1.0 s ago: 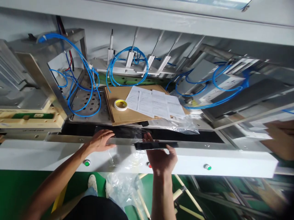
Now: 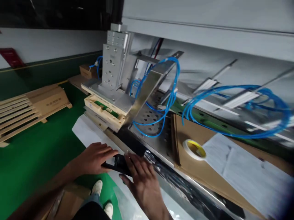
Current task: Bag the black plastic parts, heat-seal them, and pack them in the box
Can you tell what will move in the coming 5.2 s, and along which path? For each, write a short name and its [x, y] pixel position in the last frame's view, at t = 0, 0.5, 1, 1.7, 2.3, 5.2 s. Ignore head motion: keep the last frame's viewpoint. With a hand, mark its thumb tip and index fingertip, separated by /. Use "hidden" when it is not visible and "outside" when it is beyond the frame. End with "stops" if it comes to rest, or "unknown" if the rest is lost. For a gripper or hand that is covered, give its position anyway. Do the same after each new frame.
long black plastic part: [120, 164] [105, 107] [107, 104] [108, 107] [105, 110] hidden
left hand: [110, 167]/[117, 152] [94, 163]/[98, 153] [95, 163]/[99, 155] [100, 105]/[99, 100] [92, 140]/[92, 130] outside/[42, 217]
right hand: [123, 174]/[126, 155] [105, 113]/[111, 106] [107, 108]/[112, 102] [112, 119]/[117, 111] [104, 189]/[105, 176] outside

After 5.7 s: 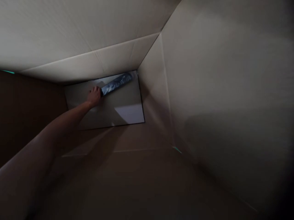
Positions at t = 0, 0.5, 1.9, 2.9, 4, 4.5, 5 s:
long black plastic part: [115, 84] [104, 107] hidden hidden hidden hidden hidden
clear plastic bag: [116, 84] [105, 107] hidden hidden hidden hidden hidden
left hand: [102, 97]/[101, 90] [93, 113]/[89, 110] unknown

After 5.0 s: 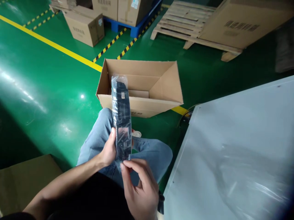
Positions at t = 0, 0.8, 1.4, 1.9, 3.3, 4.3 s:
long black plastic part: [122, 120] [158, 147] [169, 155] [154, 153] [149, 131] [137, 125]
clear plastic bag: [122, 120] [159, 145] [173, 154] [156, 150] [151, 130] [139, 124]
left hand: [114, 124]/[134, 134] [141, 165]/[142, 154] [140, 173]/[146, 165] [133, 147]/[139, 177] [133, 157]/[137, 142] [126, 140]/[130, 137]
right hand: [126, 165]/[124, 164] [149, 156]/[153, 141] [179, 161]/[157, 137] [164, 144]/[146, 135] [146, 148]/[146, 145] [142, 141]/[147, 138]

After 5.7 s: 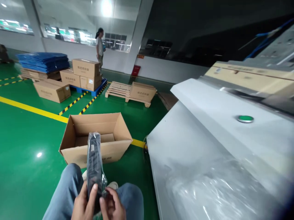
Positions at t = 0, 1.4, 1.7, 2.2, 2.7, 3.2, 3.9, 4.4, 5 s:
long black plastic part: [95, 171] [99, 174] [104, 188] [103, 197] [102, 200] [101, 203] [90, 189] [85, 170] [91, 196]
clear plastic bag: [96, 169] [100, 173] [106, 187] [106, 192] [106, 213] [106, 215] [97, 190] [91, 178] [98, 200]
left hand: [95, 184]/[96, 182] [96, 198]/[92, 204] [96, 204]/[96, 212] [98, 216]/outside unknown
right hand: [103, 196]/[103, 189] [107, 170]/[107, 166] [118, 171]/[116, 172] [122, 165]/[122, 166] [133, 167]/[130, 172] [133, 168]/[131, 173] [101, 191]/[102, 188] [91, 211]/[93, 194] [98, 190]/[100, 183]

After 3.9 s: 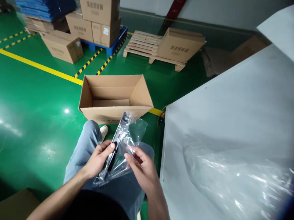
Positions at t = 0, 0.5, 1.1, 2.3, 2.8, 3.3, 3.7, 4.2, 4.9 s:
long black plastic part: [114, 147] [108, 131] [114, 151] [115, 164] [112, 161] [110, 166] [109, 158] [108, 156] [98, 136]
clear plastic bag: [120, 149] [115, 138] [121, 155] [124, 170] [121, 173] [119, 173] [119, 171] [122, 168] [111, 138]
left hand: [116, 141]/[119, 147] [110, 133]/[109, 133] [117, 148]/[116, 148] [119, 159]/[121, 147] [111, 143]/[111, 148] [112, 142]/[109, 144] [116, 149]/[110, 142] [114, 149]/[110, 142] [102, 129]/[96, 127]
right hand: [125, 151]/[126, 147] [115, 162]/[116, 150] [122, 149]/[123, 143] [121, 157]/[123, 161] [124, 159]/[126, 166] [129, 161]/[130, 165] [130, 161]/[144, 141] [158, 143]/[153, 144] [119, 154]/[123, 145]

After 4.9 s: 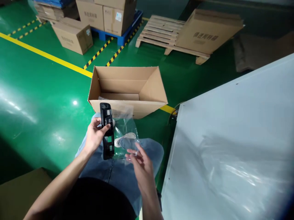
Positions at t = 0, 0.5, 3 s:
long black plastic part: [107, 131] [95, 128] [122, 107]
clear plastic bag: [121, 133] [105, 124] [128, 105]
left hand: [112, 123]/[105, 122] [94, 118]/[89, 119] [128, 102]/[119, 104]
right hand: [128, 150]/[133, 141] [123, 150]/[125, 144] [119, 120]/[118, 115]

